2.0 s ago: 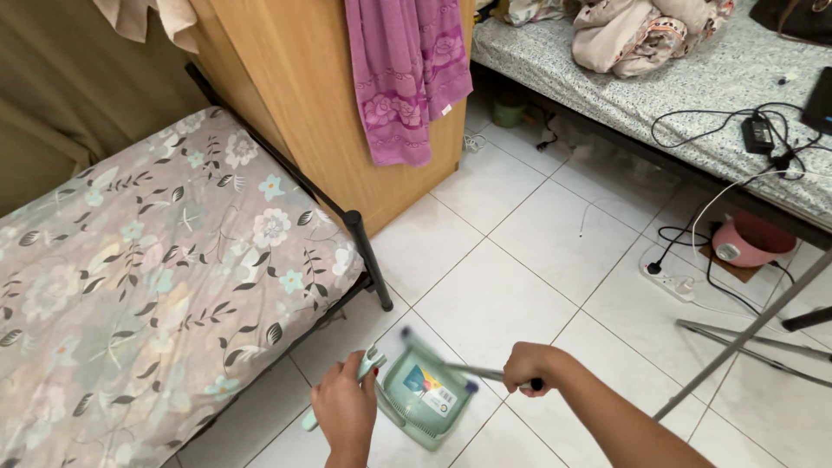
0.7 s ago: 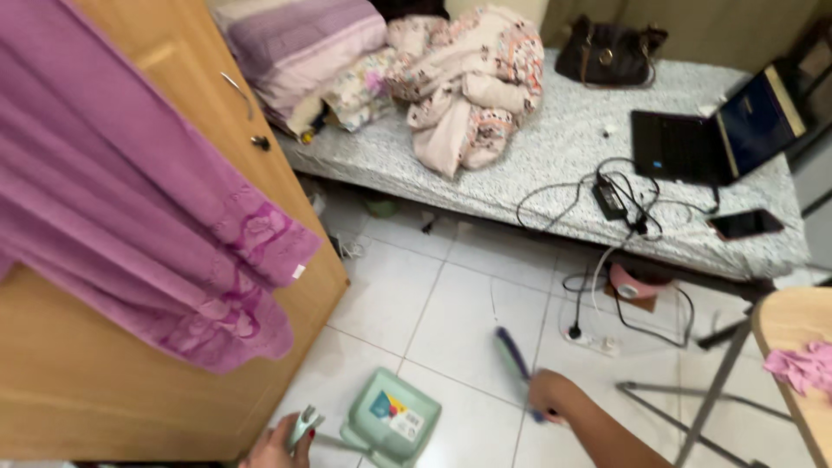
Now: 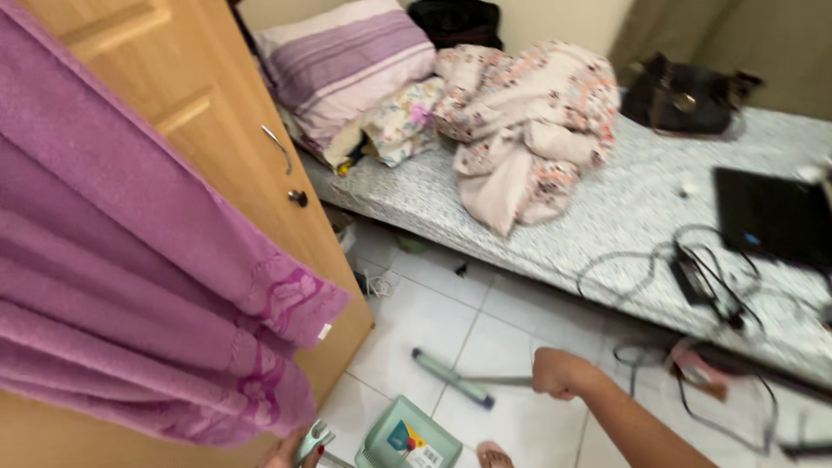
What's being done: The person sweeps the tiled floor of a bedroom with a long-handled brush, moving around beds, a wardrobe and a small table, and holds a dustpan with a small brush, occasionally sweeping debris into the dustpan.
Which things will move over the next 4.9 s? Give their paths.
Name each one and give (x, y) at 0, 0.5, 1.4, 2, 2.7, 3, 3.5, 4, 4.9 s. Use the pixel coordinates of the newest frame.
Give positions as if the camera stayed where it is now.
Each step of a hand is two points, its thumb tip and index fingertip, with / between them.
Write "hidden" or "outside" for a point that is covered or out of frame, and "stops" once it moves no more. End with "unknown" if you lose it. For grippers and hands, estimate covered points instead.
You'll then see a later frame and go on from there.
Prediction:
mint green long-handled dustpan: (407, 439) (400, 378) (400, 372) (391, 409) (397, 409) (398, 399) (395, 401) (391, 396) (394, 391)
long-handled broom with blue bristles: (465, 380) (463, 274) (449, 292) (449, 337) (442, 340) (451, 344) (452, 344) (454, 340) (472, 316)
left hand: (325, 437)/(315, 409) (332, 420)/(316, 401) (335, 401)/(319, 388) (313, 441)/(295, 422) (326, 416)/(315, 397) (324, 414)/(314, 395) (324, 427)/(312, 403) (323, 421)/(312, 396) (324, 415)/(314, 393)
right hand: (549, 390)/(559, 395) (492, 299)/(495, 303) (504, 269)/(507, 269) (507, 336)/(509, 338) (505, 298)/(504, 300) (492, 306)/(492, 306) (489, 311)/(487, 313) (492, 292)/(491, 292) (521, 319)/(521, 321)

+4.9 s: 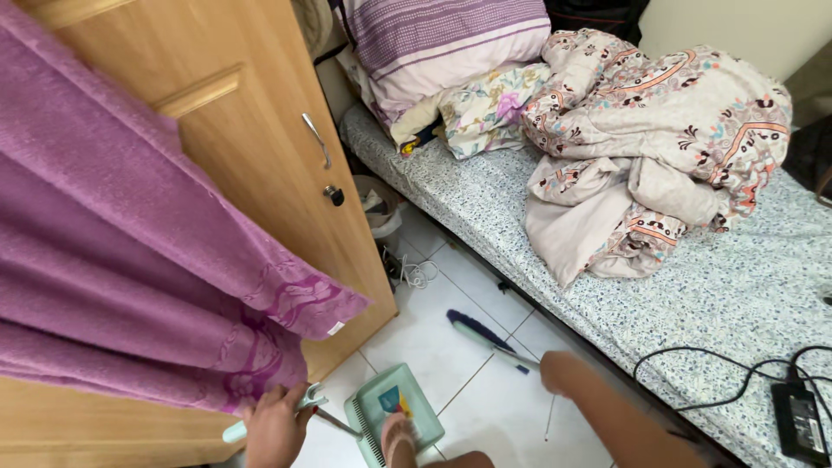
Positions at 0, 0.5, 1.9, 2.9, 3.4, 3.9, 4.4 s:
long-handled broom with blue bristles: (497, 347) (457, 411) (463, 377) (501, 319) (528, 337) (520, 339) (484, 371)
right hand: (550, 371)/(551, 371) (538, 387)/(540, 383) (551, 348)/(551, 348) (578, 285)/(581, 285) (591, 367)/(588, 367) (608, 345)/(609, 347) (572, 336)/(574, 338)

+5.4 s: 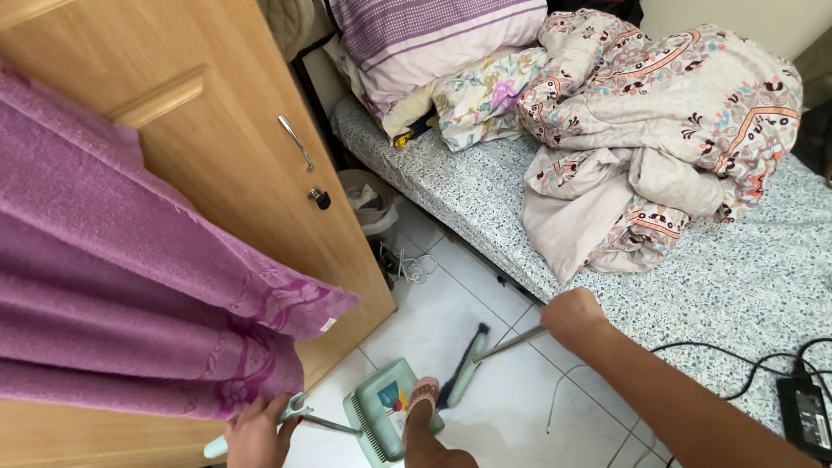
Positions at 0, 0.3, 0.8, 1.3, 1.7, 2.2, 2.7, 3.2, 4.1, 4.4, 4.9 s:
mint green long-handled dustpan: (387, 412) (386, 411) (384, 414) (390, 410) (392, 417) (379, 429) (368, 436) outside outside outside outside
long-handled broom with blue bristles: (476, 360) (496, 329) (499, 288) (509, 334) (503, 334) (422, 410) (505, 361) (424, 387) (470, 409) (404, 461) (443, 414)
left hand: (298, 418)/(291, 390) (297, 419)/(292, 393) (297, 415)/(291, 391) (296, 409)/(290, 386) (294, 416)/(287, 395) (295, 415)/(288, 396) outside outside outside outside outside/(244, 456)
right hand: (560, 320)/(561, 324) (566, 283)/(568, 285) (582, 306)/(580, 304) (592, 368)/(589, 367) (569, 410)/(568, 409) (534, 441)/(530, 438) (554, 424)/(573, 440) (483, 431)/(494, 446) (514, 466)/outside outside (546, 466)/(538, 436)

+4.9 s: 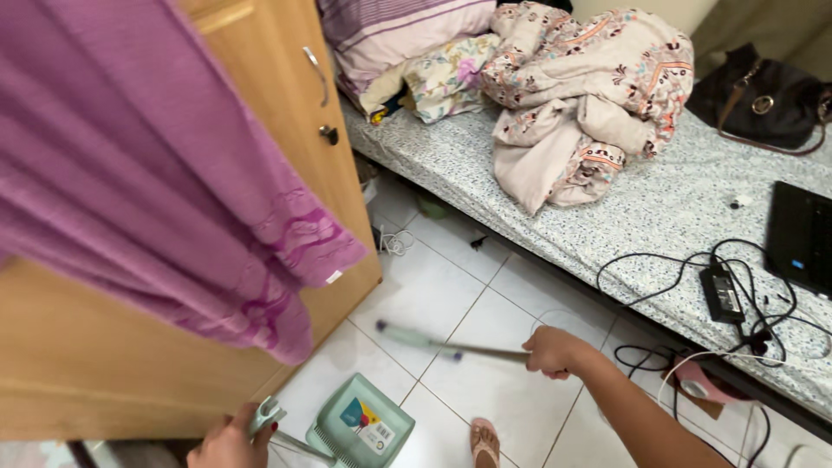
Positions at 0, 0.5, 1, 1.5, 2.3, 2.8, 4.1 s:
mint green long-handled dustpan: (360, 424) (407, 368) (415, 362) (412, 382) (452, 409) (453, 398) (451, 446)
long-handled broom with blue bristles: (442, 346) (568, 305) (499, 298) (459, 370) (581, 372) (574, 326) outside
left hand: (274, 429)/(258, 405) (319, 384)/(308, 359) (341, 367)/(330, 343) (347, 357)/(338, 336) (363, 389)/(356, 367) (375, 399)/(368, 375) (376, 417)/(373, 395)
right hand: (536, 369)/(525, 352) (578, 339)/(580, 349) (540, 352)/(543, 357) (578, 412)/(566, 391) (642, 432)/(650, 447) (612, 401)/(619, 411) outside

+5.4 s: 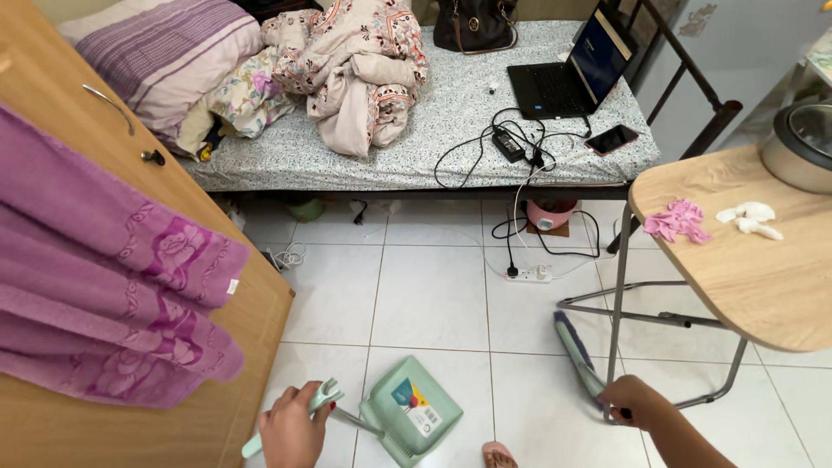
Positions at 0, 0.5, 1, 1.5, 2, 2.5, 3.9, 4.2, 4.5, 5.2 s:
mint green long-handled dustpan: (410, 411) (403, 418) (403, 417) (398, 414) (389, 418) (388, 423) (379, 433) (375, 410) (348, 417) (324, 451)
long-handled broom with blue bristles: (582, 364) (472, 370) (460, 341) (518, 310) (421, 349) (408, 341) (395, 387) (425, 321) (497, 348) (360, 415)
left hand: (327, 406)/(320, 386) (336, 404)/(329, 386) (335, 409)/(327, 390) (316, 456)/(299, 439) (315, 454)/(298, 443) (316, 444)/(299, 432) (308, 423)/(301, 402) (277, 436)/(267, 418) (260, 439)/(251, 419) (244, 452)/(242, 429)
right hand: (593, 394)/(601, 398) (526, 428)/(530, 432) (562, 373)/(557, 374) (535, 337)/(547, 338) (480, 381)/(489, 381) (504, 331)/(501, 335) (501, 416)/(495, 393) (515, 370)/(510, 359) (523, 393)/(525, 392) (433, 447)/(441, 452)

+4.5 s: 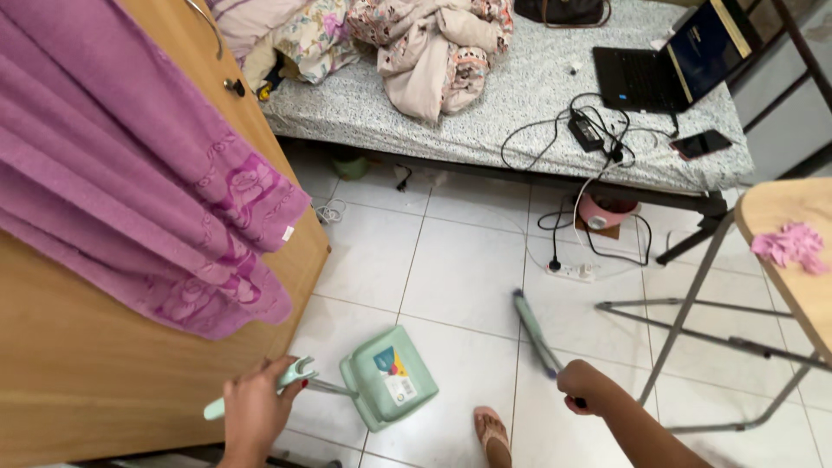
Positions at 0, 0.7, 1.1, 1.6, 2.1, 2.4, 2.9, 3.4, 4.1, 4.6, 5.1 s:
mint green long-handled dustpan: (387, 378) (361, 406) (368, 396) (379, 343) (383, 314) (381, 311) (372, 307) (368, 301) (371, 313) (362, 340) (383, 429)
long-handled broom with blue bristles: (537, 338) (398, 379) (421, 313) (498, 248) (400, 282) (393, 266) (445, 225) (396, 228) (404, 253) (413, 235) (326, 368)
left hand: (302, 383)/(295, 362) (285, 392)/(285, 371) (282, 389)/(276, 369) (301, 360)/(285, 346) (316, 328)/(298, 319) (314, 329)/(295, 320) (318, 329)/(297, 317) (320, 326)/(300, 315) (322, 323)/(302, 313) (346, 390)/(324, 378) outside
right hand: (558, 386)/(560, 386) (469, 423)/(476, 429) (518, 356)/(509, 349) (516, 272)/(529, 272) (467, 285)/(472, 283) (485, 249)/(479, 253) (487, 247)/(495, 249) (463, 242)/(471, 240) (491, 222)/(486, 227) (448, 257)/(455, 257) (401, 367)/(402, 362)

